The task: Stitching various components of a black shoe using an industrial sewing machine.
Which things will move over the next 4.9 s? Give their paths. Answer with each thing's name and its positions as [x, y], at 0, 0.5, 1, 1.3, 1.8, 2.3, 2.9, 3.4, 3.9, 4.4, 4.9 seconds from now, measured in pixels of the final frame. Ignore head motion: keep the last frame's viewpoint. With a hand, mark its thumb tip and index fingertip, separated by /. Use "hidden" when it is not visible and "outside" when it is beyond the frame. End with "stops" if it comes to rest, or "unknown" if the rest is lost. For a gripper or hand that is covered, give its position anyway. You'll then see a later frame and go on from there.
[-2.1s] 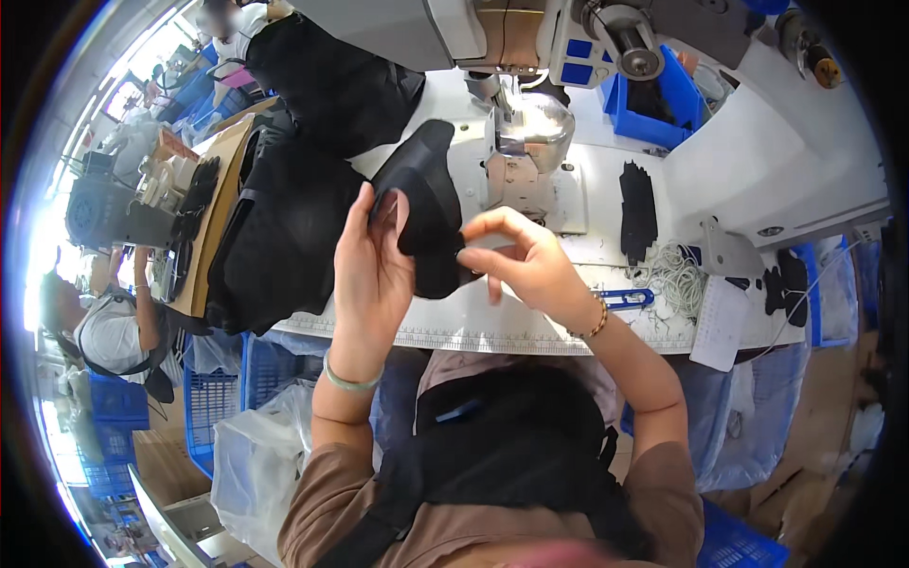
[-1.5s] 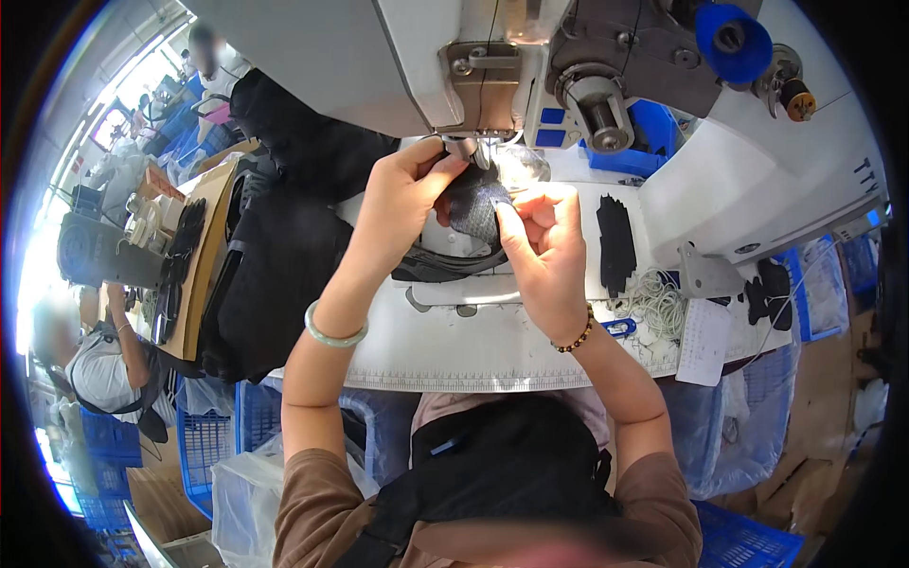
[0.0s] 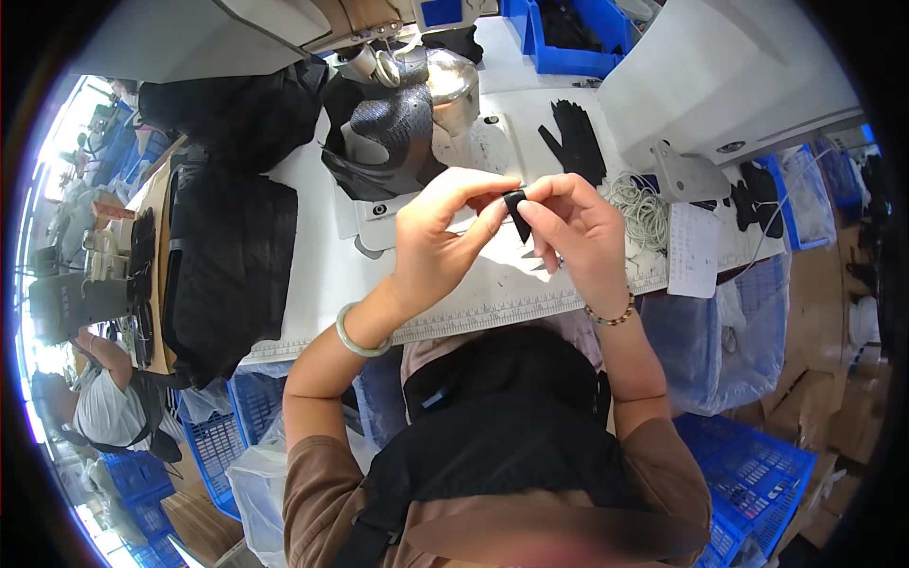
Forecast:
black shoe upper: [381, 135] [381, 135] [381, 135] [381, 135] [381, 135] [385, 152] [393, 155] [393, 158] [390, 164] [398, 162] [398, 166]
short black webbing strip: [517, 213] [499, 208] [488, 200] [471, 204] [469, 194] [375, 109] [403, 119] [408, 117] [404, 102] [405, 101] [393, 103]
left hand: [507, 213]/[513, 185] [489, 204]/[493, 185] [474, 193]/[476, 180] [437, 201]/[441, 192] [438, 197]/[447, 194] [351, 99]/[360, 105] [375, 111]/[377, 121] [390, 112]/[381, 128] [384, 94]/[384, 109] [383, 95]/[388, 103] [379, 75]/[377, 94]
right hand: [527, 213]/[525, 205] [507, 201]/[513, 193] [496, 205]/[511, 189] [492, 211]/[491, 176] [479, 213]/[469, 180] [428, 132]/[453, 129] [437, 160]/[427, 117] [438, 164]/[426, 119] [434, 148]/[427, 112] [429, 148]/[426, 110] [438, 135]/[457, 108]

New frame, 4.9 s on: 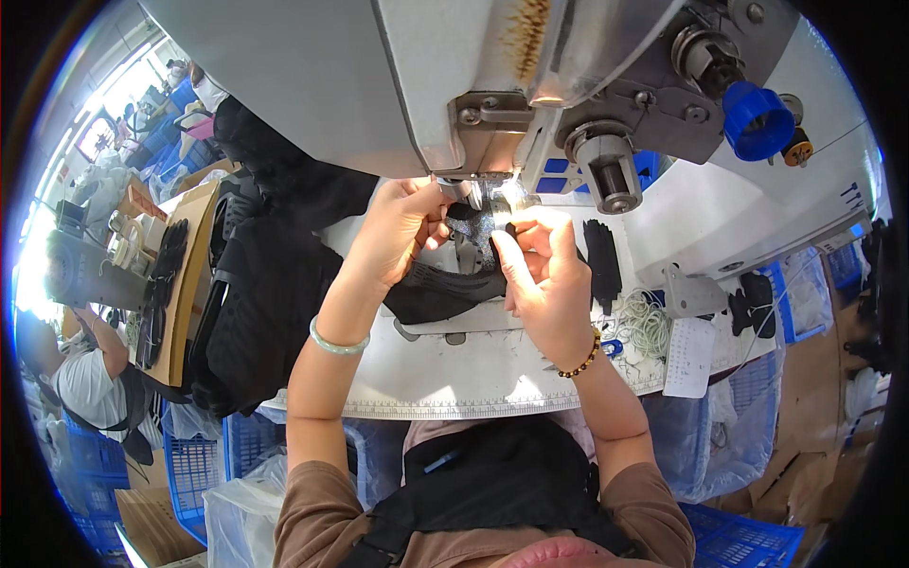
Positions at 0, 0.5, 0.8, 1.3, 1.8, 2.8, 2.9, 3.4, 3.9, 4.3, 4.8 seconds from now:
black shoe upper: [454, 267] [458, 267] [454, 269] [415, 294] [358, 330] [354, 340] [337, 360] [139, 237] [244, 206] stops
short black webbing strip: [462, 212] hidden hidden hidden [361, 331] [392, 352] hidden hidden hidden hidden hidden
left hand: [454, 182]/[450, 200] [453, 200]/[460, 209] [452, 191]/[456, 208] [399, 321]/[396, 312] [387, 366]/[403, 362] [407, 374]/[420, 365] [329, 378]/[347, 349] [110, 300]/[120, 287] [213, 246]/[206, 237] [226, 254]/[215, 233] [211, 260]/[206, 246]
right hand: [495, 248]/[514, 227] [495, 272]/[518, 249] [493, 264]/[526, 244] [455, 306]/[407, 251] [387, 336]/[382, 318] [409, 366]/[403, 349] [409, 408]/[401, 405] [385, 347]/[358, 339] [411, 324]/[389, 322] [412, 331]/[392, 329] [411, 338]/[394, 338]

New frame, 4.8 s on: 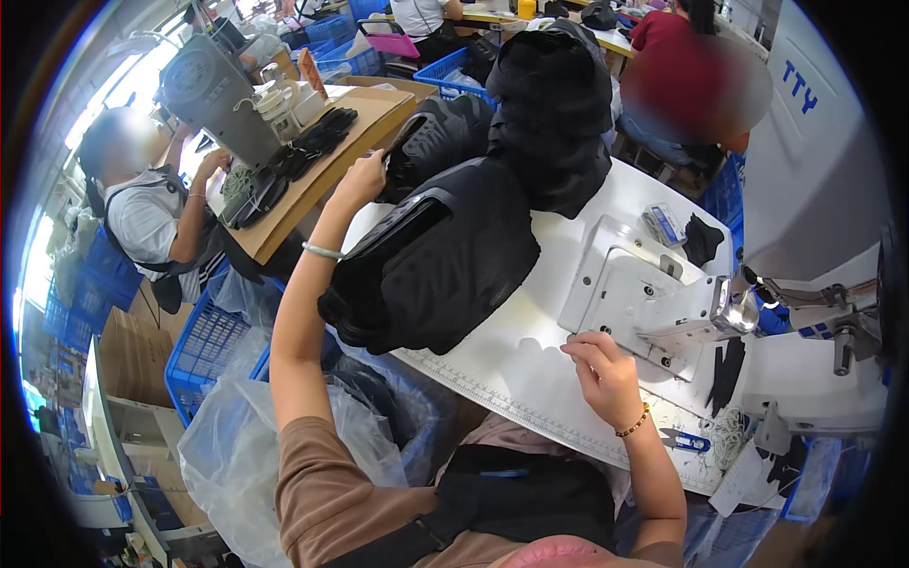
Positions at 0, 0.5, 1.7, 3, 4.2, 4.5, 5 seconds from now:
black shoe upper: [440, 138] [443, 141] [444, 133] [458, 134] [458, 134] hidden hidden
black shoe upper: [435, 258] [435, 258] [435, 258] [435, 258] [344, 191] [574, 324] [656, 304]
left hand: [383, 165]/[382, 149] [397, 164]/[390, 159] [413, 156]/[403, 157] [384, 176]/[382, 172] [344, 265]/[329, 281] [574, 363]/[559, 367] [685, 288]/[669, 299]
right hand: [581, 358]/[570, 351] [580, 360]/[569, 354] [576, 361]/[566, 357] [578, 368]/[570, 361] [611, 397]/[606, 392] [598, 460]/[610, 389] [674, 366]/[665, 373]

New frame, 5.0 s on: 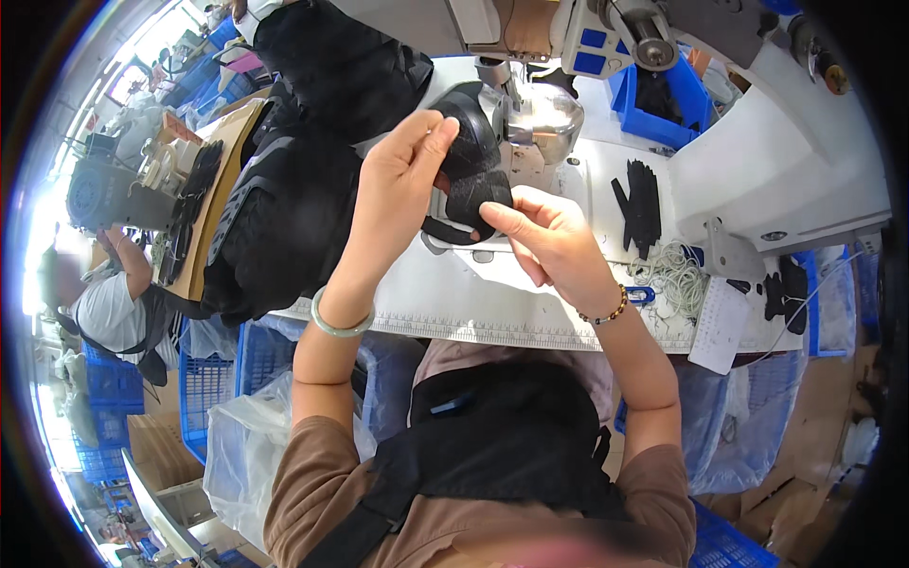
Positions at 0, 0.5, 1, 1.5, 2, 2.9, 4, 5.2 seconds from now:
black shoe upper: [466, 163] [491, 163] [476, 151] [476, 151] [476, 151] [476, 151] [476, 151] [492, 177]
short black webbing strip: hidden hidden [626, 225] [561, 252] [546, 255] [545, 257] [543, 237] [509, 137]
left hand: [456, 129]/[457, 150] [491, 89]/[488, 107] [487, 194]/[482, 182] [555, 243]/[552, 248] [522, 254]/[530, 236] [537, 255]/[537, 245] [524, 240]/[523, 240] [491, 125]/[486, 134]
right hand: [491, 214]/[496, 227] [521, 164]/[517, 171] [629, 207]/[634, 197] [564, 269]/[578, 257] [564, 271]/[558, 266] [551, 258]/[557, 245] [551, 260]/[549, 224] [531, 182]/[529, 142]

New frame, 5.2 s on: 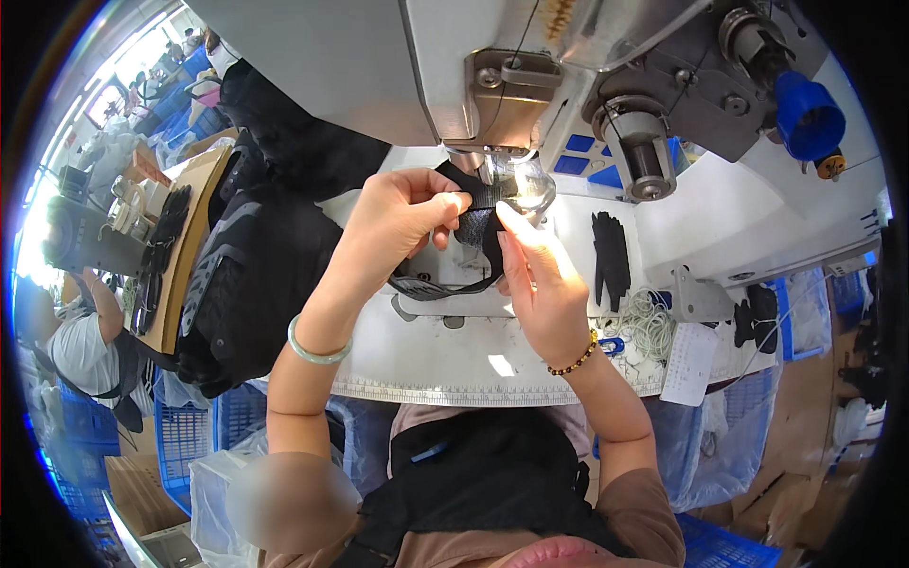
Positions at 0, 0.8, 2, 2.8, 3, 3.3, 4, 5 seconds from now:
black shoe upper: [462, 241] [460, 241] [447, 238] [462, 247] [447, 251] [408, 260] [359, 275] [373, 289]
short black webbing strip: [480, 209] [487, 203] hidden hidden hidden hidden [375, 280] [411, 315]
left hand: [462, 197]/[457, 205] [472, 196]/[460, 214] [446, 167]/[455, 170] [460, 178]/[472, 188] [449, 173]/[457, 175] [402, 179]/[411, 172] [393, 310]/[404, 308] [395, 310]/[402, 305]
right hand: [503, 253]/[501, 215] [499, 255]/[500, 217] [494, 233]/[514, 204] [500, 254]/[519, 242] [491, 249]/[512, 235] [472, 259]/[488, 232] [398, 287]/[388, 264] [427, 338]/[405, 322]

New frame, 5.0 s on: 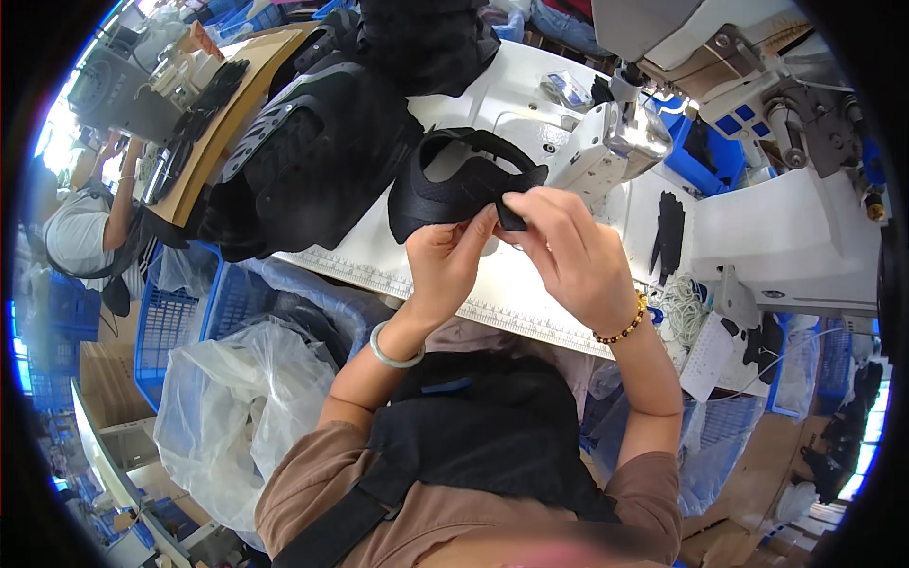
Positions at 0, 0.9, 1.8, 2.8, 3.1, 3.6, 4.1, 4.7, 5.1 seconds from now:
black shoe upper: [457, 185] [436, 195] [421, 189] [125, 128] [249, 48] [316, 62] [294, 44] hidden hidden
black shoe upper: [310, 159] [310, 159] [310, 159] [310, 159] [310, 159] [310, 159] [310, 159] [389, 189] [508, 152]
short black webbing strip: [511, 213] [497, 224] [463, 242] hidden hidden hidden hidden hidden hidden
left hand: [488, 207]/[495, 204] [476, 219]/[482, 218] [453, 243]/[471, 251] [100, 173]/[109, 131] [205, 84]/[218, 86] [269, 91]/[258, 92] [306, 215]/[281, 159] [345, 221]/[386, 183] [579, 163]/[552, 183]
right hand: [523, 239]/[516, 213] [502, 239]/[505, 200] [489, 243]/[480, 224] [480, 288]/[439, 274] [498, 230]/[473, 223] [491, 230]/[471, 227] [493, 241]/[473, 231] [469, 347]/[460, 273] [578, 206]/[580, 220]

